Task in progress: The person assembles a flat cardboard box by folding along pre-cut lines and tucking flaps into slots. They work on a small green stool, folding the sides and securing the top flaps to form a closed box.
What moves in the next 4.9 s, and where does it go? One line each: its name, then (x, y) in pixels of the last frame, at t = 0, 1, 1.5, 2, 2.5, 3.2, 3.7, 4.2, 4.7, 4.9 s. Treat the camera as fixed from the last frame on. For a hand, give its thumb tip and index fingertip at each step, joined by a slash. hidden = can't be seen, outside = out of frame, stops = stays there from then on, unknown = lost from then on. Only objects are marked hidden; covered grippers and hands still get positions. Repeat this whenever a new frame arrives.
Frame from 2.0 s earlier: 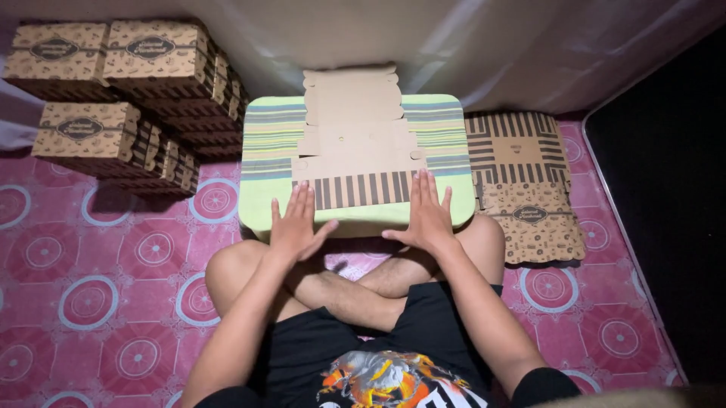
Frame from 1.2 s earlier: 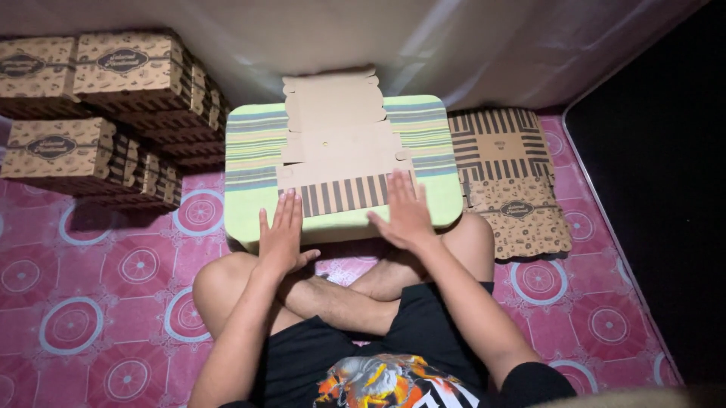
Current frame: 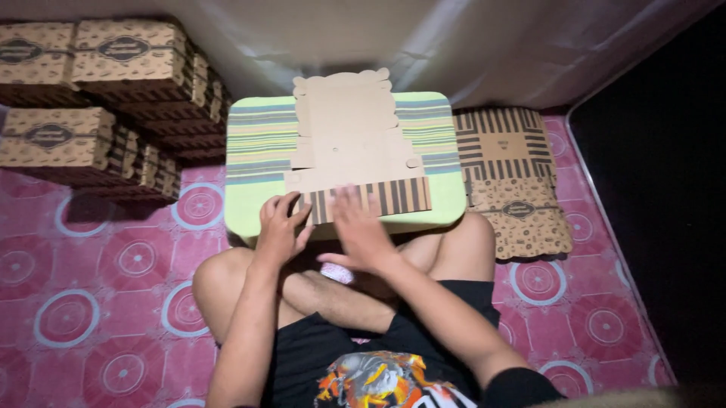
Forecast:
left hand: (311, 228)/(310, 208) (308, 223)/(302, 204) (292, 181)/(287, 186) (310, 161)/(281, 150) (358, 182)/(348, 157) (320, 200)/(314, 167) (296, 212)/(277, 174) (307, 220)/(286, 172) (303, 219)/(275, 165) (306, 220)/(275, 166)
right hand: (320, 262)/(330, 201) (425, 215)/(413, 194) (416, 162)/(423, 154) (409, 154)/(426, 141) (351, 194)/(355, 165) (337, 194)/(342, 162) (345, 192)/(351, 157) (347, 191)/(354, 158) (346, 188)/(357, 155) (343, 190)/(353, 162)

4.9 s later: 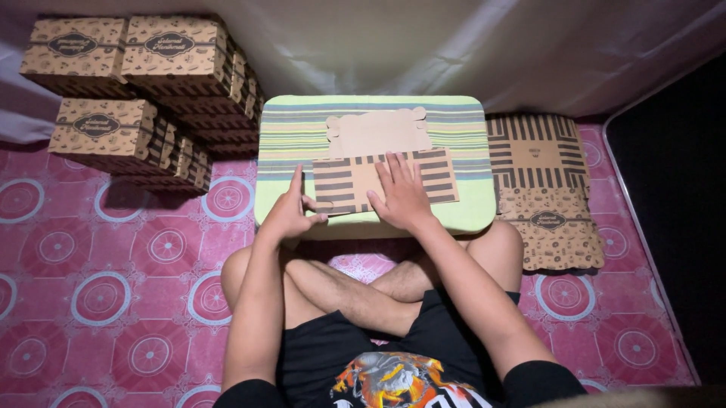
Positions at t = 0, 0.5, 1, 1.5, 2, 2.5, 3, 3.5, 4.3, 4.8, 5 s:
left hand: (328, 221)/(300, 166) (379, 183)/(364, 158) (372, 185)/(359, 159) (366, 186)/(359, 159) (415, 183)/(401, 153) (386, 178)/(371, 156) (348, 177)/(337, 155) (346, 178)/(337, 157) (346, 176)/(336, 155) (413, 178)/(401, 155) (388, 175)/(379, 154)
right hand: (366, 194)/(377, 165) (373, 192)/(381, 162) (408, 179)/(428, 154) (365, 183)/(377, 157) (424, 175)/(431, 152) (425, 174)/(432, 152) (422, 172)/(433, 150) (351, 176)/(364, 152) (410, 179)/(421, 154) stops

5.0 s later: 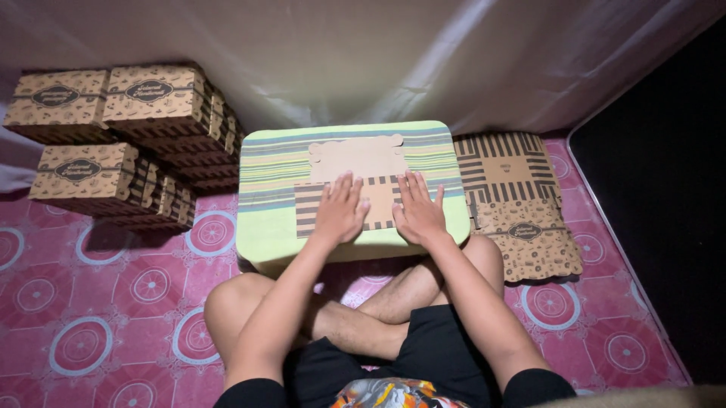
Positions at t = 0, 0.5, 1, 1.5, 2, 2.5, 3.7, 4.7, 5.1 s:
left hand: (370, 199)/(361, 180) (341, 205)/(331, 184) (342, 205)/(331, 184) (342, 204)/(330, 183) (342, 206)/(330, 185) (389, 208)/(378, 184) (315, 224)/(320, 214) (368, 248)/(357, 219) (376, 237)/(363, 204)
right hand: (394, 205)/(399, 178) (356, 202)/(372, 171) (371, 202)/(387, 177) (400, 196)/(414, 174) (374, 203)/(389, 176) (399, 200)/(401, 176) (413, 225)/(413, 220) (406, 159)/(404, 152) (402, 171)/(409, 171)

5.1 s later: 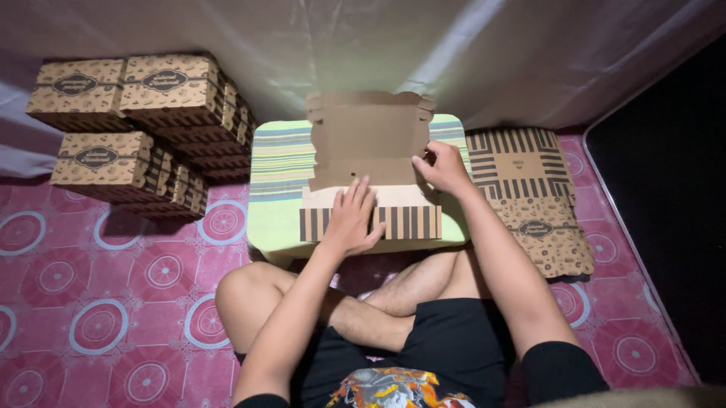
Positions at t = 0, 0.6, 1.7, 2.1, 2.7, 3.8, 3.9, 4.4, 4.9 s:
brown printed cardboard box blank: (371, 175) (372, 186) (373, 191) (370, 190) (373, 191) (364, 193) (361, 201) (355, 201) (355, 201)
left hand: (386, 225)/(374, 192) (399, 212)/(373, 186) (348, 206)/(349, 182) (359, 182)/(350, 161) (365, 176)/(354, 163) (362, 191)/(337, 173) (367, 194)/(342, 174) (361, 199)/(354, 175) (370, 202)/(350, 175)
right hand: (415, 160)/(422, 160) (409, 162)/(405, 154) (380, 180)/(385, 159) (380, 189)/(385, 160) (364, 180)/(371, 158) (377, 173)/(395, 173) (381, 178)/(395, 178) (355, 191)/(374, 166) (355, 174)/(379, 151)

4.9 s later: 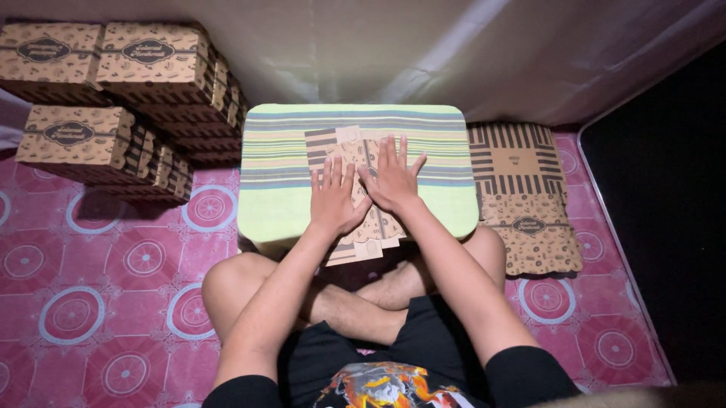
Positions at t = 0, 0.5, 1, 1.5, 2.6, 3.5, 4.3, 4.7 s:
right hand: (358, 167)/(382, 144) (376, 216)/(396, 188) (380, 211)/(401, 185) (364, 178)/(395, 149) (378, 223)/(405, 194) (418, 159)/(400, 137) (351, 170)/(369, 145) (354, 175)/(373, 149)

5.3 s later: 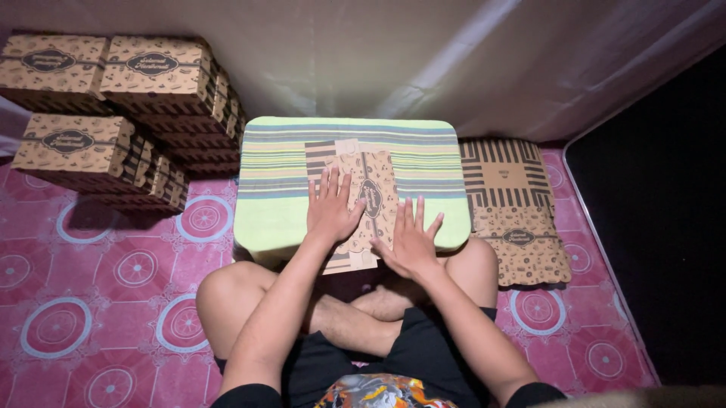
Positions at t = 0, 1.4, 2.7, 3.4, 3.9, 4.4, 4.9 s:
brown printed cardboard box blank: (353, 205) (355, 208) (355, 206) (371, 199) (400, 183) stops
left hand: (368, 198)/(349, 176) (365, 203)/(338, 178) (335, 266)/(318, 220) (306, 272)/(311, 239) (332, 215)/(309, 189) (329, 215)/(327, 213) (348, 224)/(331, 209)
right hand: (369, 234)/(399, 207) (361, 178)/(393, 156) (388, 243)/(379, 202) (379, 270)/(375, 233) (391, 213)/(400, 202) (389, 210)/(375, 198) (364, 221)/(374, 187)

